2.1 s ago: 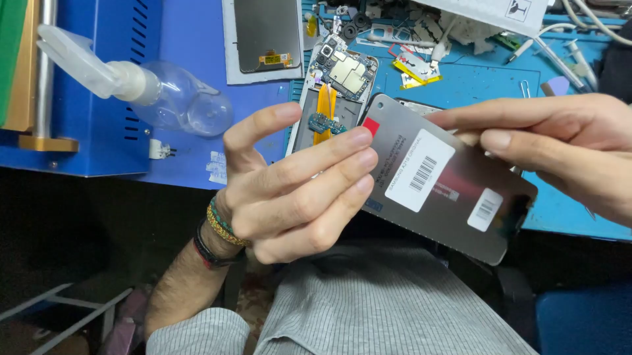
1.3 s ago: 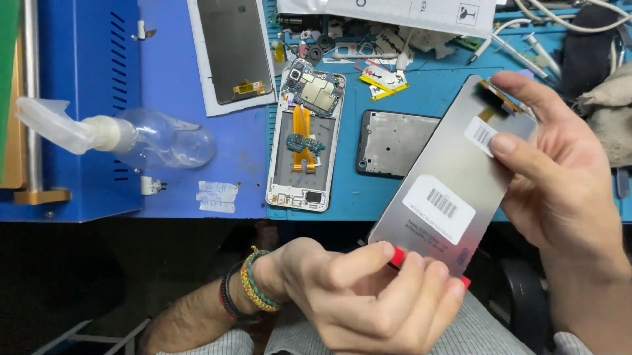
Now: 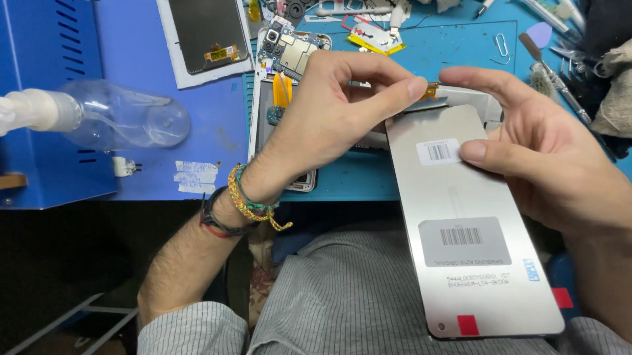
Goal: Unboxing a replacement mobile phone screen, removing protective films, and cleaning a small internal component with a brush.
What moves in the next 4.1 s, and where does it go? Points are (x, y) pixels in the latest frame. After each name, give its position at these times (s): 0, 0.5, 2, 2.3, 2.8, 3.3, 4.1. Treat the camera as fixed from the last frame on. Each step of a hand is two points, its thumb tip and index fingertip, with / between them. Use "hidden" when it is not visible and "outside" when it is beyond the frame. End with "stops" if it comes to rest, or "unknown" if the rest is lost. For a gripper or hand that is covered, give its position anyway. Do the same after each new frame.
silver-backed replacement phone screen with barcode labels: (470, 219) (465, 187) (450, 117) (449, 123) (443, 132) stops
left hand: (420, 85)/(422, 100) (427, 68)/(431, 86) (447, 25)/(438, 31) (449, 36)/(440, 47) (447, 44)/(443, 56) (443, 43)/(439, 60) (444, 39)/(442, 53)
right hand: (468, 146)/(447, 76) (477, 133)/(478, 58) (462, 88)/(480, 67) (469, 87)/(486, 64) (453, 63)/(453, 51) (458, 58)/(461, 49) (454, 56)/(464, 54)

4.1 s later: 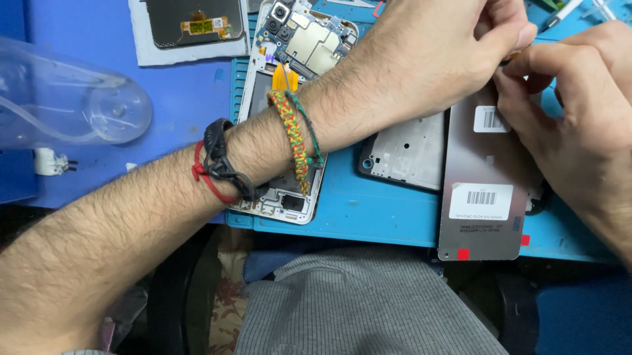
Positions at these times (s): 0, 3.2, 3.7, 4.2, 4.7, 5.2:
silver-backed replacement phone screen with barcode labels: (486, 161) (543, 138) (585, 149) outside (620, 170) (629, 174)
left hand: (519, 36)/(507, 55) outside (606, 121)/outside outside (613, 142)/outside (607, 145)/outside
right hand: (507, 63)/(524, 62) (560, 107)/(572, 103) (586, 140)/outside outside/(621, 182) outside/(604, 163) outside/(601, 162)

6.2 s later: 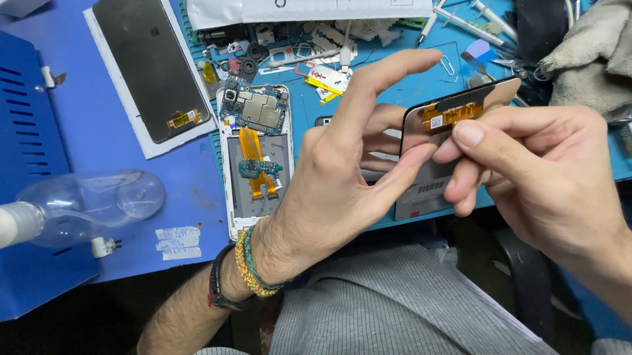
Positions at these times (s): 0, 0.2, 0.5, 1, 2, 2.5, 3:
left hand: (428, 146)/(425, 62) (429, 149)/(428, 66) (423, 154)/(433, 85) (420, 158)/(443, 96) (429, 118)/(445, 54) (481, 75)/(458, 119) (481, 84)/(477, 111)

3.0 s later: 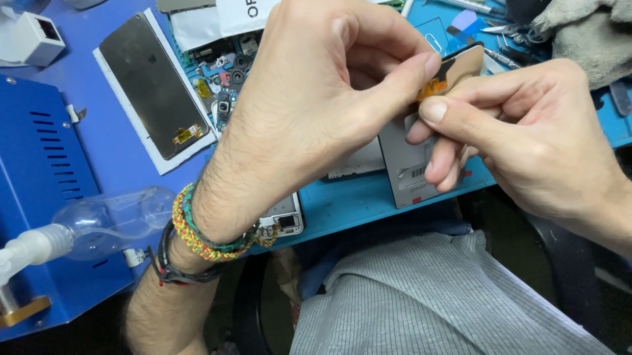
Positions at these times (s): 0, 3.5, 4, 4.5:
silver-backed replacement phone screen with barcode labels: (426, 136) hidden hidden (466, 85)
left hand: (431, 58)/(437, 86) (459, 139)/(440, 142) (435, 133)/(414, 133) (438, 88)/(412, 90)

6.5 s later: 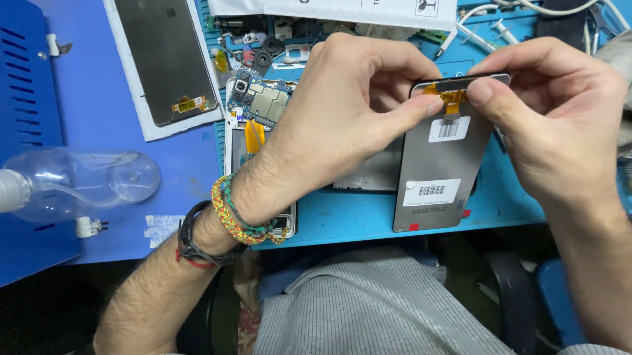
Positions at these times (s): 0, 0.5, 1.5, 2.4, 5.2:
silver-backed replacement phone screen with barcode labels: (443, 156) (442, 157) (485, 108) (399, 121) (462, 136)
left hand: (442, 96)/(439, 98) (439, 100)/(447, 94) (401, 259)/(326, 47) (390, 126)/(419, 38) (407, 120)/(489, 66)
right hand: (470, 83)/(482, 68) (448, 104)/(468, 65) (580, 63)/(614, 6) (518, 187)/(532, 165) (551, 139)/(573, 120)

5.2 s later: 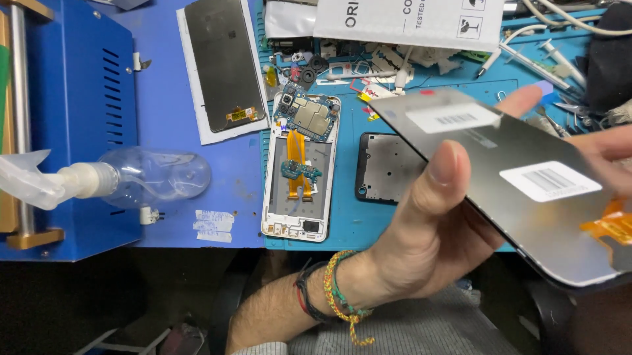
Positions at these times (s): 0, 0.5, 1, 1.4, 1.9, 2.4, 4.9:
silver-backed replacement phone screen with barcode labels: (504, 158) (502, 124) (496, 110) (441, 109) (454, 107) (464, 165) hidden
left hand: (444, 148)/(531, 99) (443, 123)/(529, 64) (467, 130)/(526, 75) (475, 131)/(540, 133) (463, 136)/(479, 94) (477, 184)/(474, 185) (372, 219)/(390, 139)
right hand: (611, 165)/outside (599, 214)/(618, 123) (522, 226)/(503, 252) (565, 228)/(584, 210) (482, 200)/(486, 210) (535, 195)/(516, 146) unknown

